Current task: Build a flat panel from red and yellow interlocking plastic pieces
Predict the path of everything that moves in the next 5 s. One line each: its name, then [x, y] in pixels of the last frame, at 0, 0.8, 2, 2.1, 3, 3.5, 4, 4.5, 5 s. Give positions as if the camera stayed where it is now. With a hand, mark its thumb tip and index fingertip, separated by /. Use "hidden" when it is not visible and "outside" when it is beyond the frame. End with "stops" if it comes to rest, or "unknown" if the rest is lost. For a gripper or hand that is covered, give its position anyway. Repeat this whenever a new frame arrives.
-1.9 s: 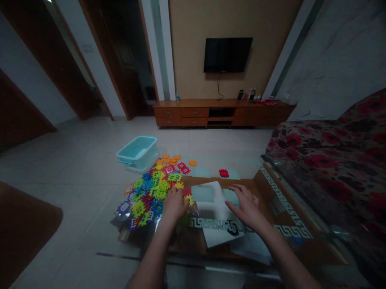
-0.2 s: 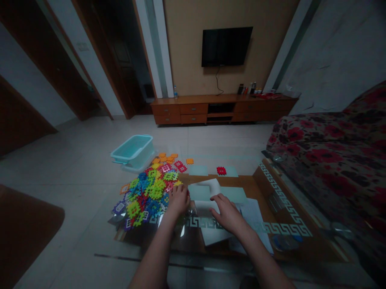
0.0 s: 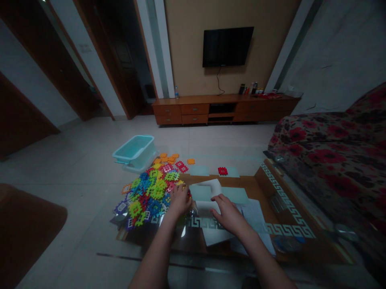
red interlocking plastic piece: [188, 193] [187, 192] [203, 196] [205, 198] [208, 200] [208, 200] [210, 198] [210, 196] [208, 195]
red interlocking plastic piece: hidden hidden hidden hidden [172, 185] [172, 185] [188, 190] [195, 191] [203, 192]
left hand: [190, 199]/[190, 192] [185, 195]/[189, 193] [203, 196]/[198, 194] [205, 197]/[200, 196] [180, 197]/[177, 190] [180, 197]/[178, 190] [189, 190]/[183, 183] [195, 189]/[195, 189] [202, 197]/[200, 189]
right hand: [214, 209]/[211, 202] [214, 209]/[211, 202] [205, 200]/[204, 199] [205, 199]/[205, 200] [208, 199]/[209, 202] [208, 198]/[209, 202] [209, 198]/[212, 197] [211, 196]/[213, 192] [210, 195]/[213, 191]

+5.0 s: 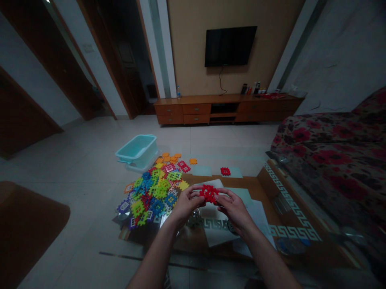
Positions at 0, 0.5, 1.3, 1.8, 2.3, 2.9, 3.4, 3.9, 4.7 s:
red interlocking plastic piece: [212, 195] [210, 196] [205, 200] [209, 206] [209, 207] [211, 202] [211, 202] [208, 198] [204, 190]
red interlocking plastic piece: [206, 193] [209, 194] [203, 199] [207, 205] [208, 206] [210, 201] [209, 201] [207, 196] [203, 188]
left hand: [206, 198]/[203, 189] [210, 207]/[208, 187] [201, 193]/[205, 195] [206, 198]/[212, 203] [206, 198]/[213, 204] [209, 204]/[212, 210] [210, 205]/[212, 211] [205, 197]/[208, 201] [205, 195]/[207, 194]
right hand: [214, 195]/[216, 191] [215, 196]/[213, 190] [211, 201]/[211, 191] [206, 215]/[204, 195] [207, 215]/[204, 197] [211, 211]/[208, 195] [212, 210]/[208, 194] [209, 208]/[212, 185] [207, 198]/[208, 197]

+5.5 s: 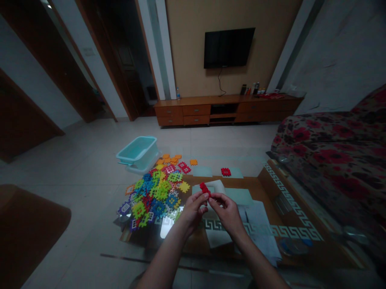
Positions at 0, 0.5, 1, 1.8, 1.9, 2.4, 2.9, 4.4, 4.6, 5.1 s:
red interlocking plastic piece: [205, 190] [207, 190] [227, 177] [236, 172] stops
red interlocking plastic piece: [204, 189] [205, 188] [227, 175] [237, 170] stops
left hand: [207, 195]/[209, 194] [208, 195]/[211, 195] [209, 197]/[207, 193] [216, 195]/[215, 193] stops
right hand: [209, 198]/[209, 197] [210, 197]/[210, 197] [229, 182]/[234, 182] [237, 176]/[241, 177] stops

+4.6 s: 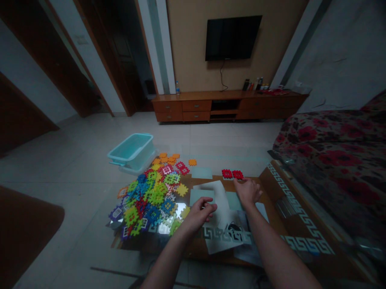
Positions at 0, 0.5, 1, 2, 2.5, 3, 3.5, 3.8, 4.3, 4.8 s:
left hand: [215, 205]/[213, 201] [215, 205]/[213, 201] [214, 204]/[213, 201] [214, 205]/[213, 201] [214, 205]/[213, 202] [214, 205]/[213, 201] [214, 204]/[213, 201] [211, 201]/[210, 199] [198, 202]/[194, 195] [177, 202]/[172, 195]
right hand: [237, 179]/[243, 180] [236, 180]/[243, 180] [236, 180]/[243, 180] [236, 179]/[242, 180] [236, 179]/[242, 180] [236, 179]/[242, 180] [239, 181]/[243, 180] [251, 186]/[250, 182] [243, 200]/[238, 196] [220, 235]/[216, 234]

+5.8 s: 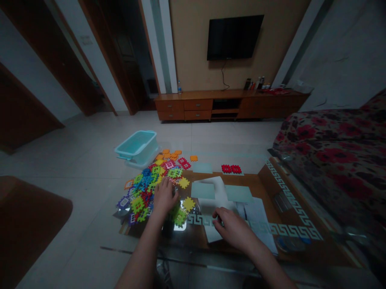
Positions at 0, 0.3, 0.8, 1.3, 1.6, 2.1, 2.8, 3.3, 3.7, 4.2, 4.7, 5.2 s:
red interlocking plastic piece: hidden hidden [171, 183] [172, 183] [176, 180] [201, 197] [210, 203] [214, 201] stops
left hand: [175, 191]/[173, 183] [178, 194]/[175, 184] [179, 195]/[179, 186] [182, 196]/[181, 189] [179, 188]/[180, 180] [202, 196]/[199, 193] [176, 187]/[176, 181] [174, 182]/[170, 177] [174, 182]/[170, 177] [173, 183]/[170, 176] [174, 182]/[169, 172] [175, 183]/[170, 176]
right hand: [216, 221]/[214, 220] [217, 221]/[215, 219] [216, 221]/[214, 220] [216, 221]/[214, 219] [216, 221]/[213, 219] [211, 203]/[209, 196] [216, 198]/[210, 199] [220, 195]/[214, 197] stops

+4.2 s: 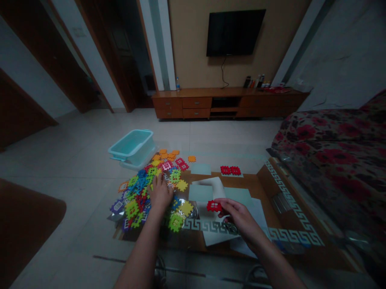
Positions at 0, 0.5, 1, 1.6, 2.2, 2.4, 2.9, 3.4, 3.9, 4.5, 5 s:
red interlocking plastic piece: [214, 206] [214, 205] [215, 206] [215, 205] [214, 208] [215, 206] [221, 202] [221, 203] [223, 203] [220, 210] [219, 211]
red interlocking plastic piece: hidden [162, 172] [162, 174] [163, 175] [177, 185] [189, 191] [202, 198] [203, 198] [203, 197] [210, 207] [213, 209]
left hand: [170, 186]/[166, 179] [170, 185]/[166, 174] [171, 185]/[167, 178] [172, 185]/[168, 176] [178, 187]/[175, 184] [191, 191]/[185, 185] [201, 193]/[200, 199] [204, 196]/[203, 196] [202, 197]/[203, 198] [211, 207]/[213, 201] [216, 224]/[216, 201]
right hand: [220, 201]/[214, 202] [220, 200]/[215, 201] [221, 200]/[215, 201] [222, 201]/[216, 202] [219, 208]/[215, 205] [219, 209]/[219, 205] [223, 205]/[225, 194] [225, 204]/[224, 193] [227, 200]/[224, 190] [221, 204]/[222, 201] [218, 206]/[218, 202]

